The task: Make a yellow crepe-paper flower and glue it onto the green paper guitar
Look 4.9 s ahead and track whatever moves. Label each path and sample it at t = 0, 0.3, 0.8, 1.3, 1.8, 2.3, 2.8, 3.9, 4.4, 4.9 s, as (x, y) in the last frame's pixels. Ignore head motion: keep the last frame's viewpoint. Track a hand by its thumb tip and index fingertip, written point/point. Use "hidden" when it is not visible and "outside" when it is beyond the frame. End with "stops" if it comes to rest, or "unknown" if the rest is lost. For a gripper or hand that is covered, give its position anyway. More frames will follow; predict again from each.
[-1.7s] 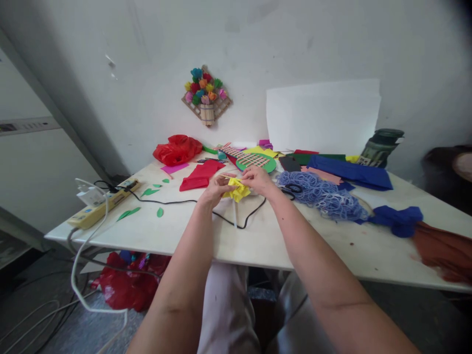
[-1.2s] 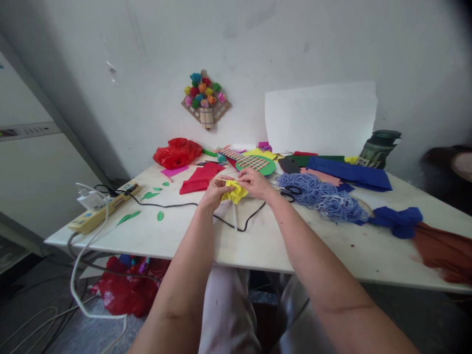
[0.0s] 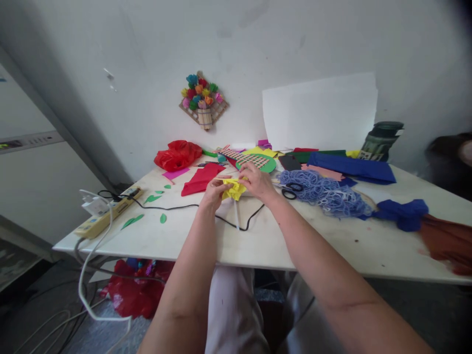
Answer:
yellow crepe-paper flower: (234, 190) (233, 188) (232, 187) (231, 187) (231, 187) (226, 182) (221, 180) (220, 180) (223, 181) (224, 182)
white hot glue gun: (237, 202) (237, 202) (237, 202) (237, 202) (237, 202) (237, 202) (237, 202) (251, 172) (248, 175) (247, 175)
thin wooden stick: (238, 178) (239, 178) (242, 177) (245, 177) (246, 177) (255, 176) (258, 183) hidden hidden hidden
left hand: (233, 186)/(229, 178) (231, 185)/(228, 177) (231, 185)/(227, 176) (229, 184)/(226, 175) (229, 183)/(225, 175) (223, 180)/(218, 174) (218, 179)/(214, 173) (220, 178)/(215, 172) (223, 180)/(218, 173) (224, 180)/(220, 173)
right hand: (239, 179)/(237, 178) (241, 180)/(239, 177) (248, 178)/(247, 180) (251, 177)/(251, 179) (251, 177)/(251, 180) (261, 177)/(261, 179) (262, 184)/(261, 184) (251, 179)/(254, 176) (247, 183)/(251, 182) (246, 184)/(251, 183)

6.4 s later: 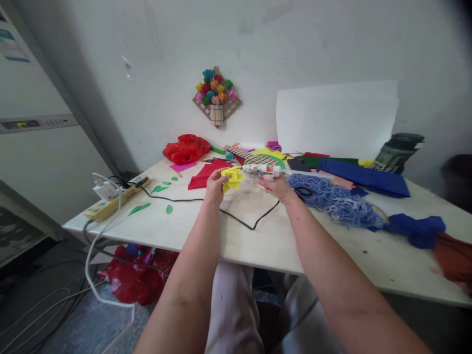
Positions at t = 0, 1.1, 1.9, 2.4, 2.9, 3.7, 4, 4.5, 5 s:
yellow crepe-paper flower: (232, 178) (233, 180) (237, 183) (236, 183) (233, 179) (243, 180) (245, 180) (246, 183) (244, 191)
white hot glue gun: (267, 171) (266, 172) (265, 175) (272, 170) (279, 165) (278, 169) (274, 168) (268, 166) (260, 168)
left hand: (231, 176)/(226, 170) (232, 176)/(228, 170) (236, 180)/(232, 171) (236, 179)/(231, 172) (231, 177)/(228, 166) (240, 179)/(236, 174) (242, 178)/(237, 174) (239, 176)/(238, 172) (240, 181)/(239, 181)

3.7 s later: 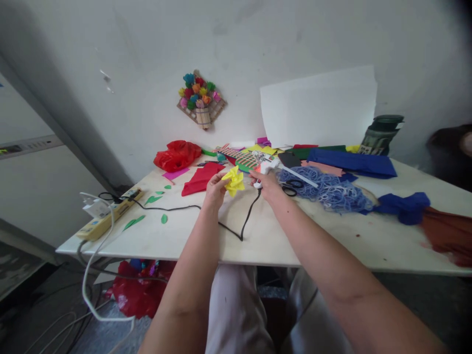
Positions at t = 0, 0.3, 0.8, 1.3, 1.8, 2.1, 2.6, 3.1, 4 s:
yellow crepe-paper flower: (234, 181) (236, 181) (237, 183) (236, 192) (238, 191) (236, 192) (214, 182) (218, 184) (223, 186)
white hot glue gun: (265, 166) (264, 164) (259, 164) (246, 168) (247, 168) (241, 170) (240, 177) (227, 195) (226, 204)
left hand: (230, 180)/(226, 175) (232, 180)/(227, 175) (229, 177)/(228, 173) (231, 182)/(230, 182) (237, 182)/(234, 184) (235, 185)/(233, 185) (208, 178)/(207, 177) unknown
right hand: (248, 169)/(255, 169) (241, 172)/(250, 171) (244, 178)/(248, 173) (241, 184)/(242, 177) (240, 182)/(241, 175) (236, 182)/(239, 176) (246, 183)/(248, 177) (237, 196)/(235, 187) (267, 190)/(264, 187)

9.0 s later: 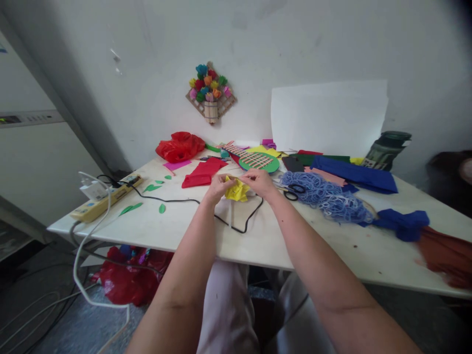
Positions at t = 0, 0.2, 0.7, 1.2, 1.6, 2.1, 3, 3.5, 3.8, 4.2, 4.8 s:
left hand: (238, 182)/(237, 182) (238, 182)/(237, 182) (237, 181)/(236, 182) (235, 178)/(235, 181) (236, 179)/(237, 179) (239, 180)/(238, 181) (237, 178)/(235, 183) (231, 171)/(234, 179) (237, 177)/(236, 181) (229, 173)/(234, 179) (228, 171)/(232, 173)

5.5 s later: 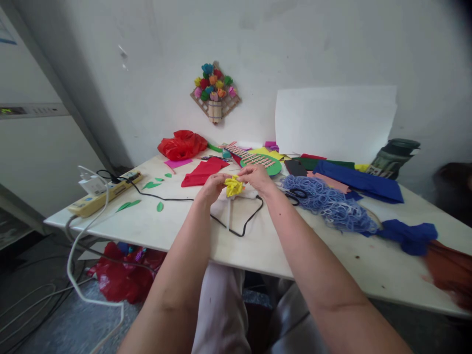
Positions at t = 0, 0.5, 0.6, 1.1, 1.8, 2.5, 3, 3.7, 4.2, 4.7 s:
left hand: (228, 179)/(231, 178) (235, 176)/(232, 182) (235, 176)/(232, 182) (235, 178)/(233, 181) (236, 181)/(235, 182) (235, 180)/(232, 181) (231, 172)/(234, 175) (241, 187)/(237, 176) (239, 185)/(237, 175) (236, 183)/(232, 174)
right hand: (237, 179)/(237, 177) (238, 180)/(235, 179) (237, 180)/(235, 179) (238, 178)/(234, 178) (240, 180)/(240, 182) (239, 179)/(237, 182) (240, 178)/(237, 179) (242, 178)/(238, 178) (247, 179)/(240, 178) (247, 180)/(246, 179)

